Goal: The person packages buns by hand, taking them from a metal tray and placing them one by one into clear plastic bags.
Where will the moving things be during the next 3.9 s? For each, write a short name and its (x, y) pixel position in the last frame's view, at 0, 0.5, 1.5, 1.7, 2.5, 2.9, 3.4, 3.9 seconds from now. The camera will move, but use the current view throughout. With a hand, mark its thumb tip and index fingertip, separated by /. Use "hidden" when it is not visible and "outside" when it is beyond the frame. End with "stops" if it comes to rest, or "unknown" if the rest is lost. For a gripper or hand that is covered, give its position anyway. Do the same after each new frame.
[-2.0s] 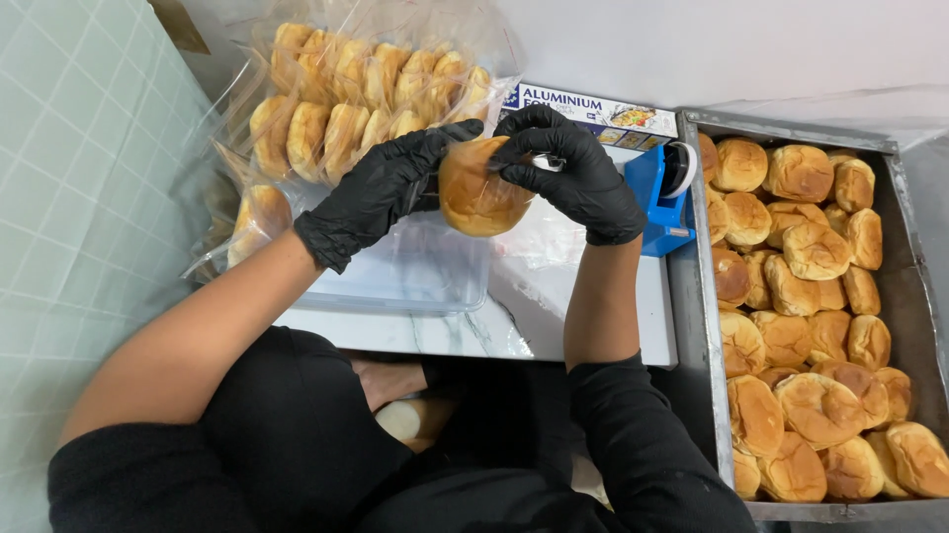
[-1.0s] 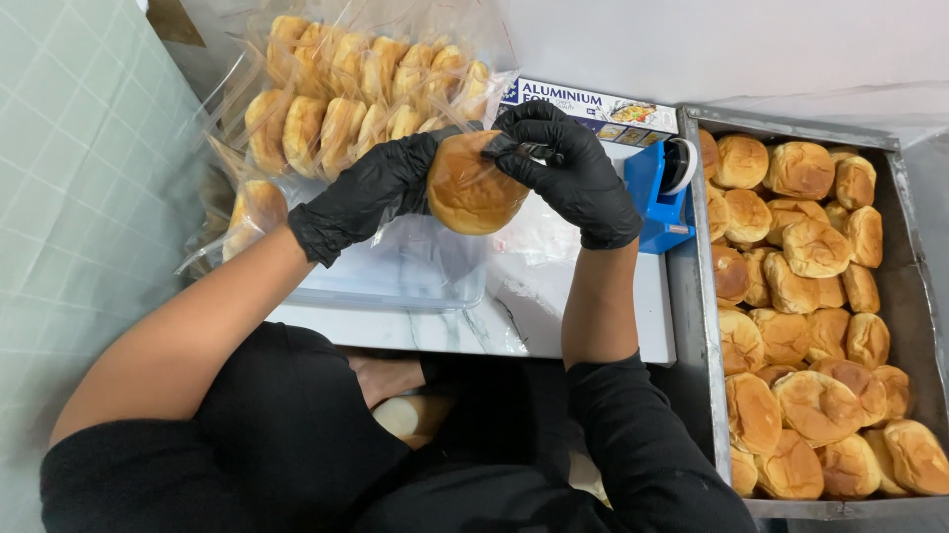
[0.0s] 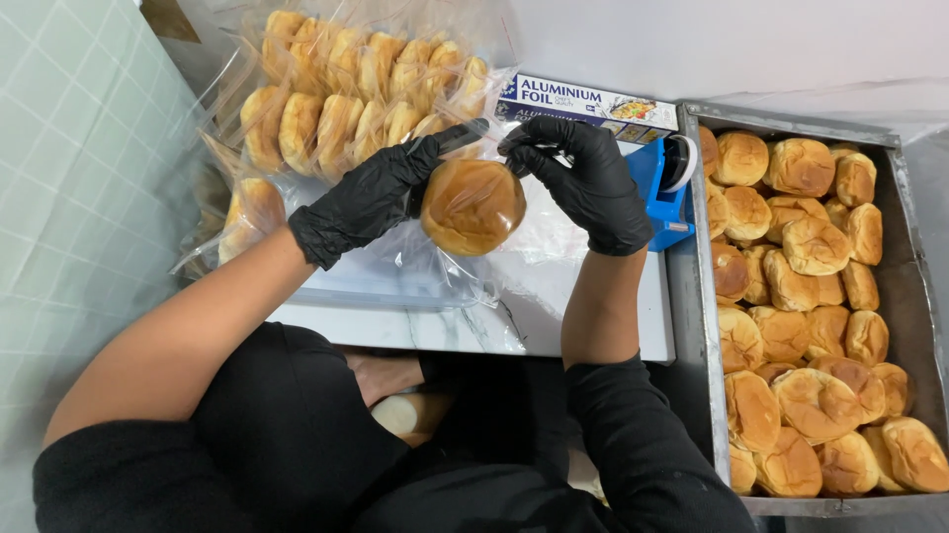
round golden bun: (473, 206) (462, 204) (452, 146) (458, 136) (480, 205) (485, 208) (498, 109) (458, 120)
clear plastic bag: (470, 212) (460, 204) (449, 142) (455, 134) (477, 196) (481, 197) (504, 100) (462, 115)
left hand: (435, 146)/(462, 114) (453, 184)/(468, 132) (394, 102)/(438, 64) (400, 99)/(441, 61) (437, 188)/(470, 124) (370, 111)/(453, 97) (354, 100)/(446, 86) (401, 104)/(445, 87)
right hand: (506, 151)/(506, 136) (529, 139)/(530, 116) (497, 96)/(501, 102) (511, 84)/(510, 99) (505, 199)/(500, 120) (497, 185)/(504, 148) (538, 91)/(558, 83) (492, 100)/(511, 101)

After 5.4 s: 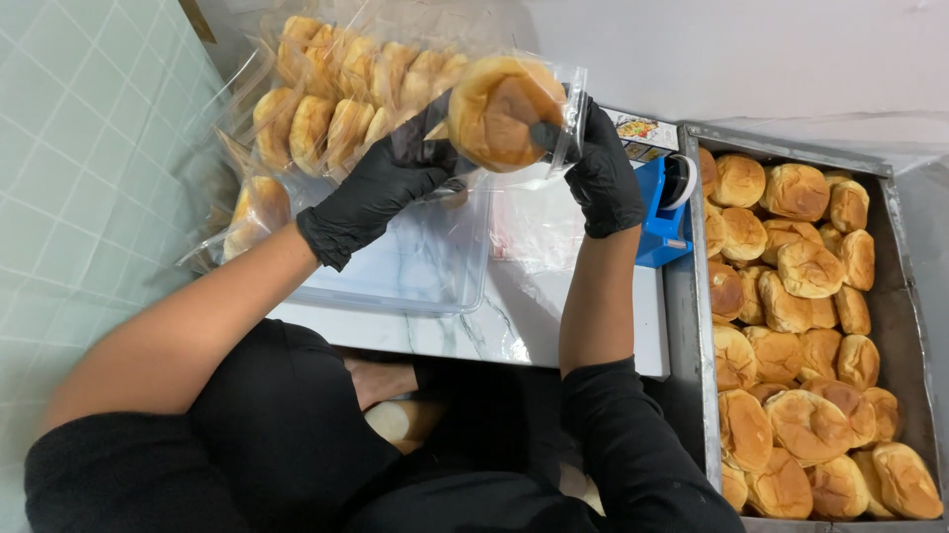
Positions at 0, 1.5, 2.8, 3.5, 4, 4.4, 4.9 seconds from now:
round golden bun: (506, 113) (497, 89) (497, 85) (489, 97) (478, 124) (459, 153) (448, 144)
clear plastic bag: (509, 114) (507, 95) (507, 92) (503, 103) (496, 124) (480, 150) (468, 144)
left hand: (458, 174)/(459, 96) (448, 150)/(449, 72) (448, 152)/(426, 78) (450, 146)/(421, 62) (410, 107)/(408, 111) (416, 101)/(403, 108) (440, 145)/(434, 82)
right hand: (534, 131)/(530, 88) (526, 125)/(533, 51) (521, 110)/(534, 60) (519, 116)/(520, 66) (514, 126)/(502, 109) (491, 146)/(485, 102) (500, 138)/(495, 93)

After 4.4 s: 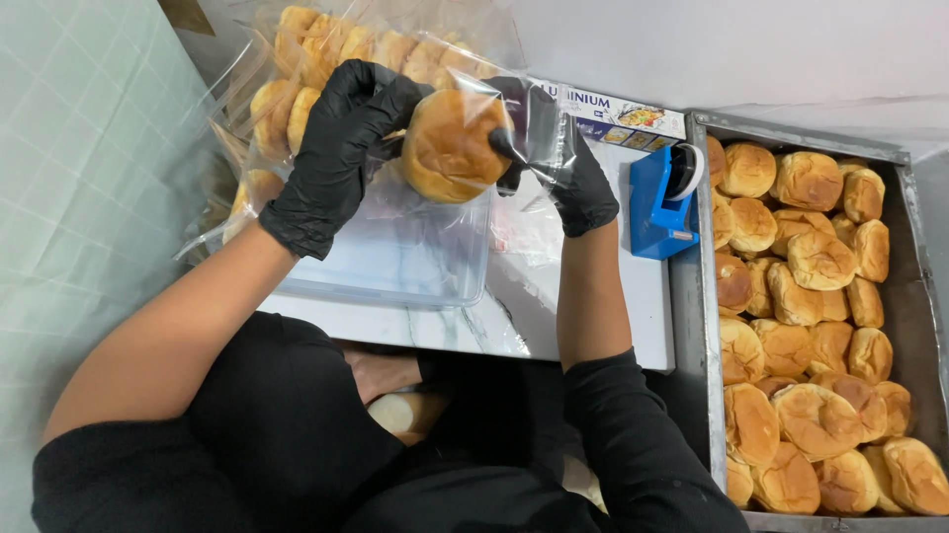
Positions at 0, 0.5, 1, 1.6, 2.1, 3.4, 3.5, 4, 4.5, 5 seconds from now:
round golden bun: (457, 144) (445, 134) (412, 93) (399, 76) (477, 136) (475, 157) (477, 160) (475, 140) (469, 171) (469, 166)
clear plastic bag: (477, 141) (466, 134) (432, 93) (416, 83) (479, 121) (475, 137) (476, 139) (477, 121) (469, 149) (471, 142)
left hand: (411, 90)/(399, 98) (437, 136)/(430, 71) (389, 88)/(390, 55) (382, 83)/(369, 41) (420, 108)/(428, 74) (417, 104)/(407, 105) (436, 131)/(430, 97) (438, 129)/(448, 96) (421, 150)/(432, 122) (434, 126)/(441, 68)
right hand: (489, 136)/(483, 90) (497, 128)/(494, 82) (535, 152)/(525, 155) (476, 106)/(471, 110) (552, 93)/(552, 88) (548, 87)/(535, 73) (551, 89)/(537, 75) (534, 128)/(552, 33) (477, 167)/(492, 104) (504, 142)/(524, 72)

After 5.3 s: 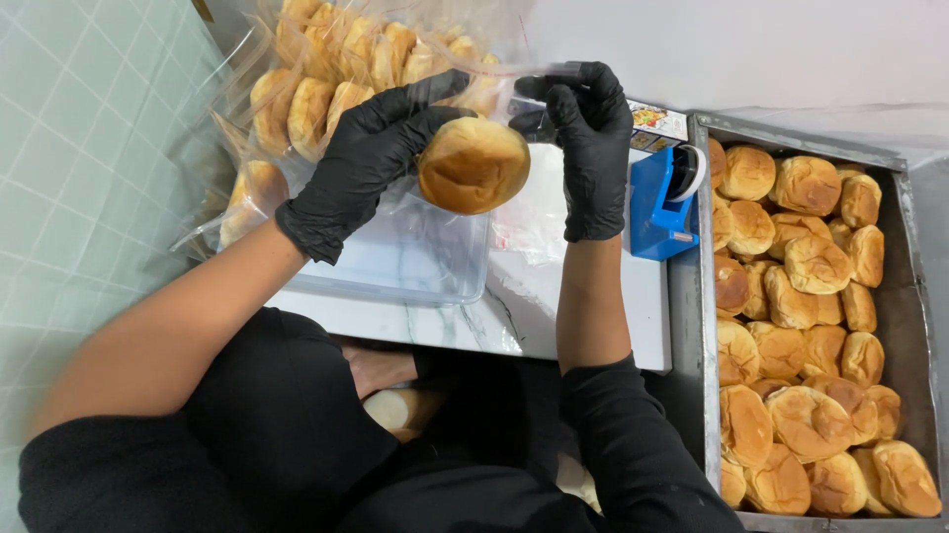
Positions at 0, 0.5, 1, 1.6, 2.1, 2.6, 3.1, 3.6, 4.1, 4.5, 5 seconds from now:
round golden bun: (473, 166) (464, 145) (508, 126) (524, 127) (513, 143) (473, 144) (453, 141) (453, 137) (442, 128) (449, 133) (467, 128)
clear plastic bag: (476, 144) (466, 125) (513, 104) (533, 104) (519, 118) (480, 121) (461, 121) (463, 114) (445, 105) (455, 109) (471, 106)
left hand: (443, 117)/(455, 83) (410, 86)/(425, 66) (453, 164)/(441, 155) (457, 190)/(455, 134) (452, 161)/(456, 125) (427, 100)/(445, 90) (414, 90)/(425, 76) (408, 84)/(422, 68) (383, 71)/(406, 60) (385, 72)/(416, 66) (400, 85)/(408, 59)
right hand: (553, 88)/(551, 78) (520, 92)/(508, 101) (580, 72)/(558, 78) (607, 70)/(576, 77) (592, 74)/(571, 74) (555, 85)/(534, 79) (488, 117)/(501, 137) (524, 91)/(503, 94) (531, 89)/(531, 74) (535, 82)/(533, 95) (571, 83)/(555, 87)

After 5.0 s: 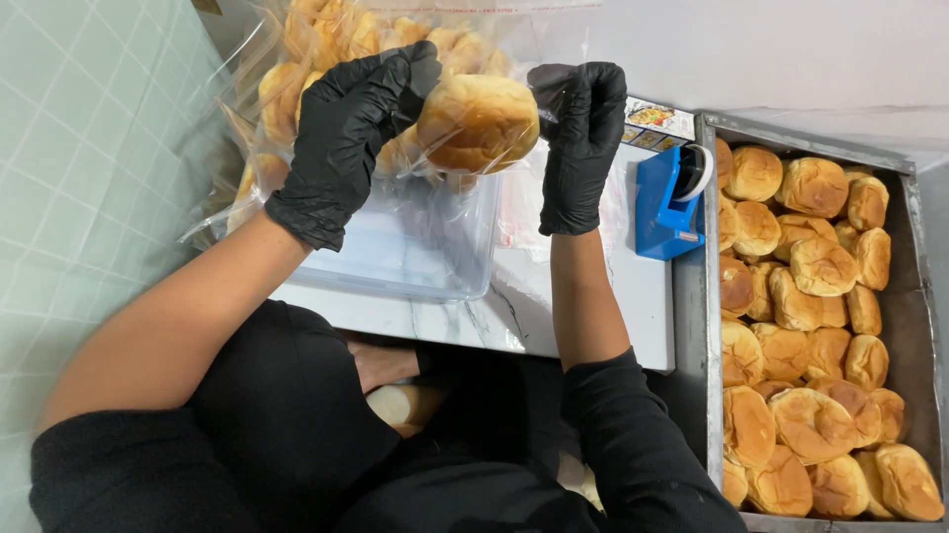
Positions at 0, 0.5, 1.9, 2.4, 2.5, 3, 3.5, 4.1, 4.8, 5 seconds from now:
round golden bun: (477, 124) (488, 136) (495, 144) (456, 95) (455, 95) (457, 103) (477, 122) (514, 97) (510, 117) (492, 134)
clear plastic bag: (482, 102) (484, 108) (496, 111) (463, 78) (462, 80) (462, 85) (479, 96) (518, 67) (516, 85) (496, 103)
left hand: (411, 79)/(420, 54) (367, 46)/(388, 27) (469, 162)/(468, 108) (429, 104)/(415, 75) (428, 103)/(416, 71) (432, 111)/(418, 76) (418, 78)/(426, 59) (453, 120)/(443, 98) (430, 85)/(427, 65) (428, 85)/(418, 78)
right hand: (582, 81)/(566, 84) (593, 82)/(572, 83) (598, 89)/(581, 94) (528, 159)/(548, 75) (527, 146)/(544, 75) (569, 159)/(560, 45) (493, 134)/(551, 31) (526, 110)/(576, 42) (527, 130)/(580, 44) (506, 148)/(556, 53)

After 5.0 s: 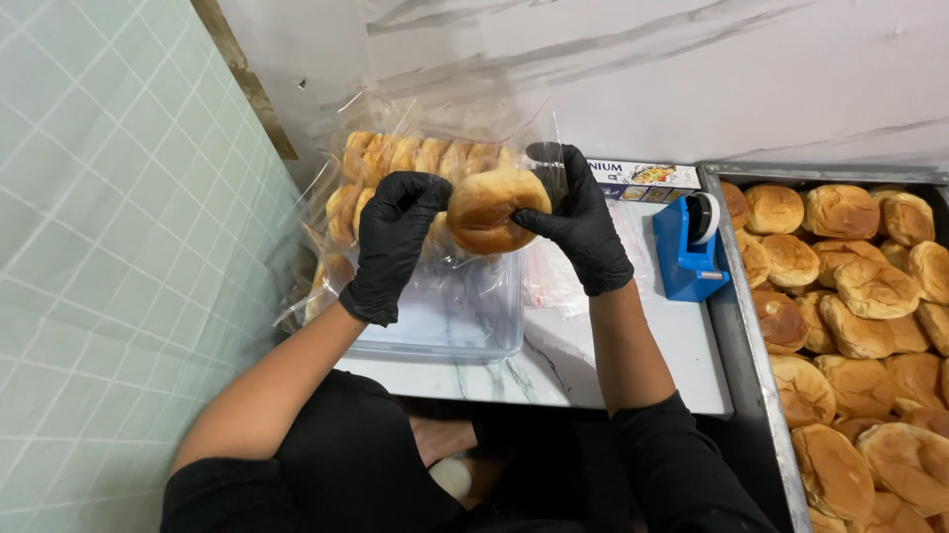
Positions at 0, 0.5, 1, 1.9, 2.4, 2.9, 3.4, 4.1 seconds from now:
round golden bun: (498, 210) (504, 242) (479, 241) (477, 231) (484, 246) (502, 229) (511, 222) (496, 234)
clear plastic bag: (498, 187) (502, 225) (481, 244) (480, 212) (485, 227) (503, 214) (509, 210) (496, 220)
left hand: (444, 183)/(436, 180) (492, 258)/(486, 206) (481, 259)/(477, 225) (478, 248)/(472, 209) (489, 257)/(483, 216) (462, 221)/(452, 189) (465, 255)/(465, 230) (487, 237)/(476, 202)
right hand: (511, 219)/(539, 143) (519, 246)/(548, 187) (529, 248)/(567, 201) (575, 261)/(537, 203) (496, 259)/(499, 193) (509, 231)/(522, 193) (517, 225)/(533, 188) (517, 228)/(527, 198)

